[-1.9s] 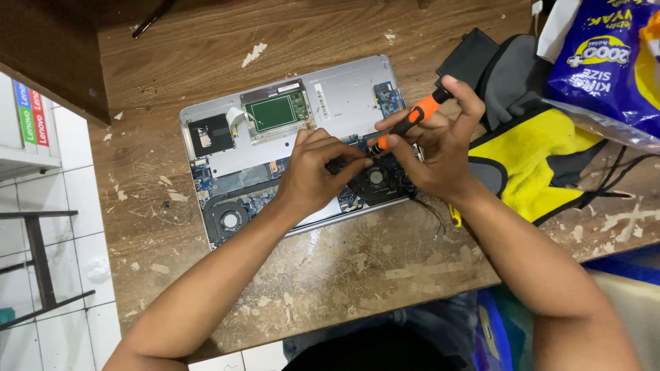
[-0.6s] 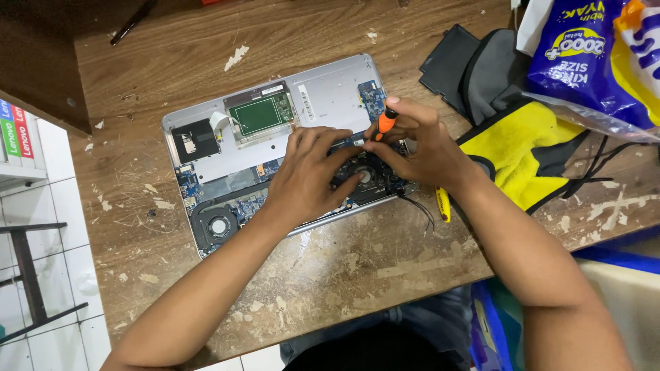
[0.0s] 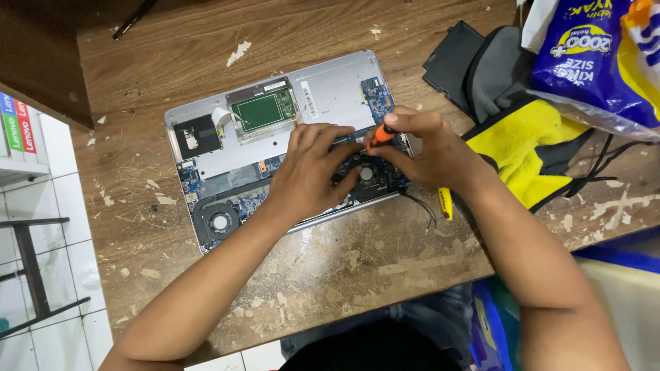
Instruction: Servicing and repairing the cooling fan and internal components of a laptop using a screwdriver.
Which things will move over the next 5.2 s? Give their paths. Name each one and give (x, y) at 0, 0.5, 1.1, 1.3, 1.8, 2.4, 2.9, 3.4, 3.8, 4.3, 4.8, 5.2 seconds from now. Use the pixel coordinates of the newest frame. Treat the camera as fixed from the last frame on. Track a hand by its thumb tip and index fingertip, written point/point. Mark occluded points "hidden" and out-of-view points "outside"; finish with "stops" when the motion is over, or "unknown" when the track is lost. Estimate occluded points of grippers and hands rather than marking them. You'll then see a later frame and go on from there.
right hand: (369, 154)/(385, 118) (375, 150)/(394, 118) (369, 147)/(392, 116) (376, 146)/(390, 111) (370, 154)/(387, 118) (378, 144)/(400, 111) (377, 148)/(400, 117) (378, 144)/(406, 115) (380, 147)/(399, 109) (375, 148)/(389, 111) stops

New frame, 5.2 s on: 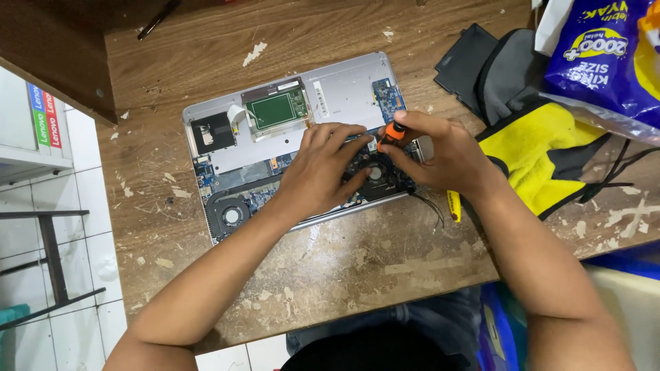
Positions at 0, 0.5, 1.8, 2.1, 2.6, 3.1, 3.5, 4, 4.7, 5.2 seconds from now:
orange and black screwdriver: (393, 133) (398, 130) (401, 126) (399, 127) (396, 132) (391, 143) (423, 112) (440, 100) (420, 121) (420, 121)
left hand: (366, 172)/(369, 142) (375, 179)/(377, 149) (367, 172)/(366, 158) stops
right hand: (383, 145)/(394, 112) (386, 144)/(398, 112) (387, 141)/(410, 104) (386, 143)/(402, 107) (385, 151)/(400, 121) (382, 158)/(393, 134) (407, 123)/(417, 84) (427, 107)/(429, 73) (433, 130)/(443, 106) (438, 140)/(441, 115)

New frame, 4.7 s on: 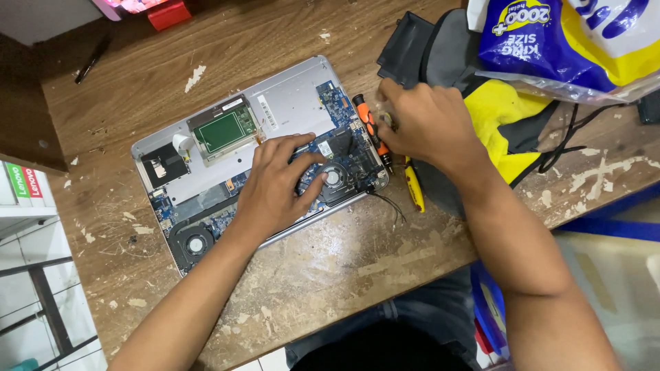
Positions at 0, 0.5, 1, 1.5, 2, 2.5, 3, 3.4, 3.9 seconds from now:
yellow toothbrush: (395, 134) (394, 128) (354, 113) (340, 144) (341, 149) (344, 146) (346, 144) (346, 139) (345, 145)
left hand: (322, 176)/(322, 164) (322, 176)/(322, 164) (325, 183)/(325, 164) (302, 177)/(296, 150) (290, 179)/(295, 169) (290, 180)/(296, 167) stops
right hand: (385, 126)/(390, 100) (393, 134)/(392, 109) (357, 117)/(338, 98) (331, 150)/(328, 146) (314, 162)/(313, 167) (319, 161)/(318, 165) (325, 162)/(325, 165) (326, 152)/(327, 155) (323, 159)/(322, 159)

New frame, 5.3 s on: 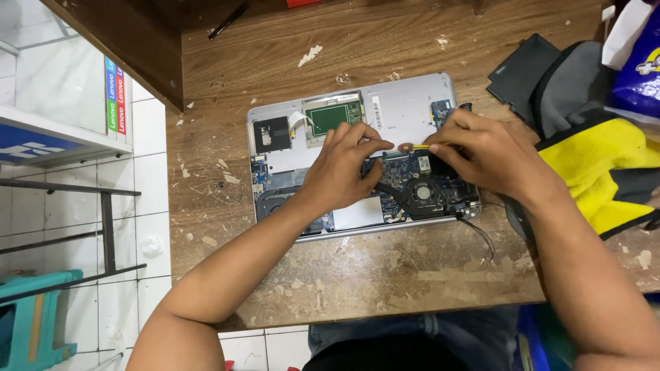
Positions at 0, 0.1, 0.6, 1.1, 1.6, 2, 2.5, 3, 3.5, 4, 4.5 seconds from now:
yellow toothbrush: (430, 147) (436, 155) (443, 147) (428, 156) (432, 152) (440, 151) (446, 147) (444, 144) (451, 141) (437, 150) (437, 151)
right hand: (434, 149)/(431, 144) (429, 152)/(434, 155) (425, 150)/(443, 148) (414, 157)/(431, 157) (417, 153)/(431, 154) (423, 154)/(439, 152) (426, 148)/(447, 148) (427, 147)/(437, 146) (450, 151)/(440, 137) (428, 154)/(449, 148) (423, 153)/(444, 150)

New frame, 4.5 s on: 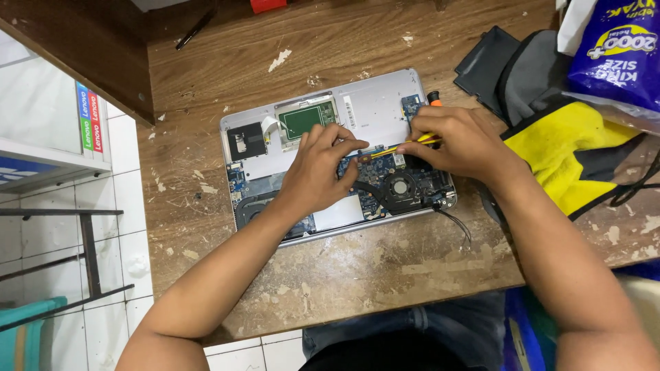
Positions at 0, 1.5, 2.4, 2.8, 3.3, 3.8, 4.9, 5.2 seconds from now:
yellow toothbrush: (410, 145) (410, 143) (415, 141) (415, 140) (421, 137) (422, 139) (414, 144) (413, 150)
right hand: (398, 149)/(417, 144) (403, 144)/(425, 139) (407, 146)/(426, 137) (406, 143)/(422, 135) (412, 141)/(431, 132) (414, 146)/(427, 134) (401, 145)/(420, 145) (400, 156)/(417, 151)

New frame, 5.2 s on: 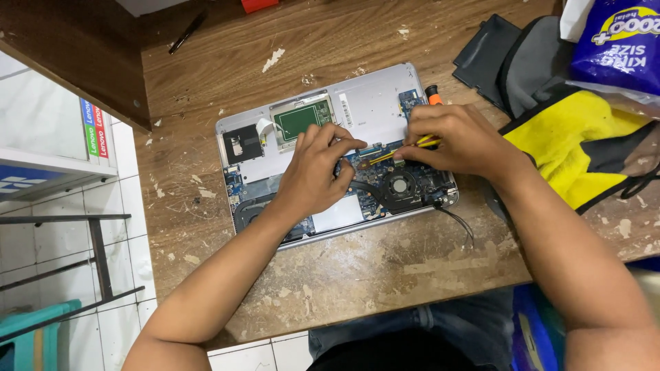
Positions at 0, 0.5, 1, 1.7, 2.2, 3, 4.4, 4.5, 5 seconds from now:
yellow toothbrush: (410, 148) (409, 145) (411, 145) (416, 143) (412, 146) (422, 140) (423, 139) (422, 138) (409, 140)
right hand: (398, 155)/(415, 150) (397, 152)/(418, 145) (398, 153)/(421, 144) (405, 150)/(426, 141) (401, 154)/(420, 146) (413, 146)/(435, 139) (412, 146)/(436, 139) (413, 146)/(436, 136) (399, 145)/(415, 139)

